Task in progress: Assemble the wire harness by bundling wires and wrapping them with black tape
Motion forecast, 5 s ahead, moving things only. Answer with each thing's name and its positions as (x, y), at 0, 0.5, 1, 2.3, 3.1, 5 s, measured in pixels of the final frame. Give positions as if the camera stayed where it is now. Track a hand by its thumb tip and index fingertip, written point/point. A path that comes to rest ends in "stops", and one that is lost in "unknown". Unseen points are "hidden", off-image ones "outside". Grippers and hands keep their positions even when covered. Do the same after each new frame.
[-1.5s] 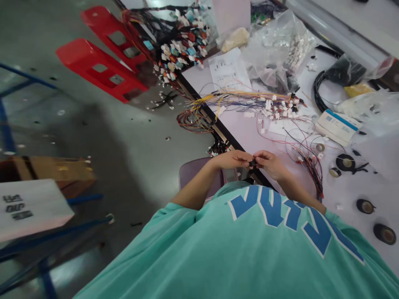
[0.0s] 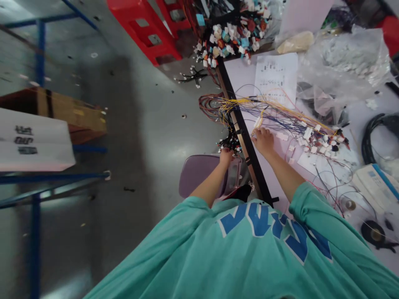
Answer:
multicolored wire harness with connectors: (340, 203) (340, 203) (325, 281) outside (342, 294) hidden
left hand: (233, 152)/(232, 150) (265, 150)/(268, 145) (314, 228)/(319, 229) (331, 210)/(334, 203) (295, 212)/(298, 204) unknown
right hand: (252, 138)/(253, 133) (306, 187)/(300, 181) (303, 292)/(316, 292) outside outside unknown

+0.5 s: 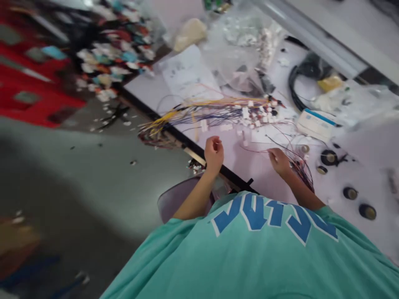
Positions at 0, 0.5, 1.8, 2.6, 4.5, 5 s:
multicolored wire harness with connectors: (307, 179) (310, 208) (332, 198) (319, 202) hidden (310, 206)
black tape roll: (368, 268) (368, 268) (368, 268) (358, 257) (355, 206) (355, 206)
left hand: (218, 145)/(218, 139) (295, 179)/(299, 178) (294, 160)/(295, 153) (276, 178)/(276, 170) unknown
right hand: (269, 154)/(265, 152) (310, 227)/(318, 220) (317, 278)/(313, 266) (340, 247)/(341, 243) unknown

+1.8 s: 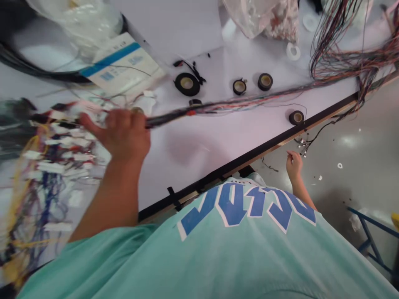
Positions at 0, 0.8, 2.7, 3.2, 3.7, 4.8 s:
multicolored wire harness with connectors: (231, 105) (240, 115) hidden (247, 124) (246, 121) (242, 111)
black tape roll: (297, 118) (289, 116) (251, 84) stops
left hand: (147, 128)/(149, 117) (191, 150)/(187, 144) unknown
right hand: (290, 156)/(284, 153) (285, 121)/(286, 117) unknown

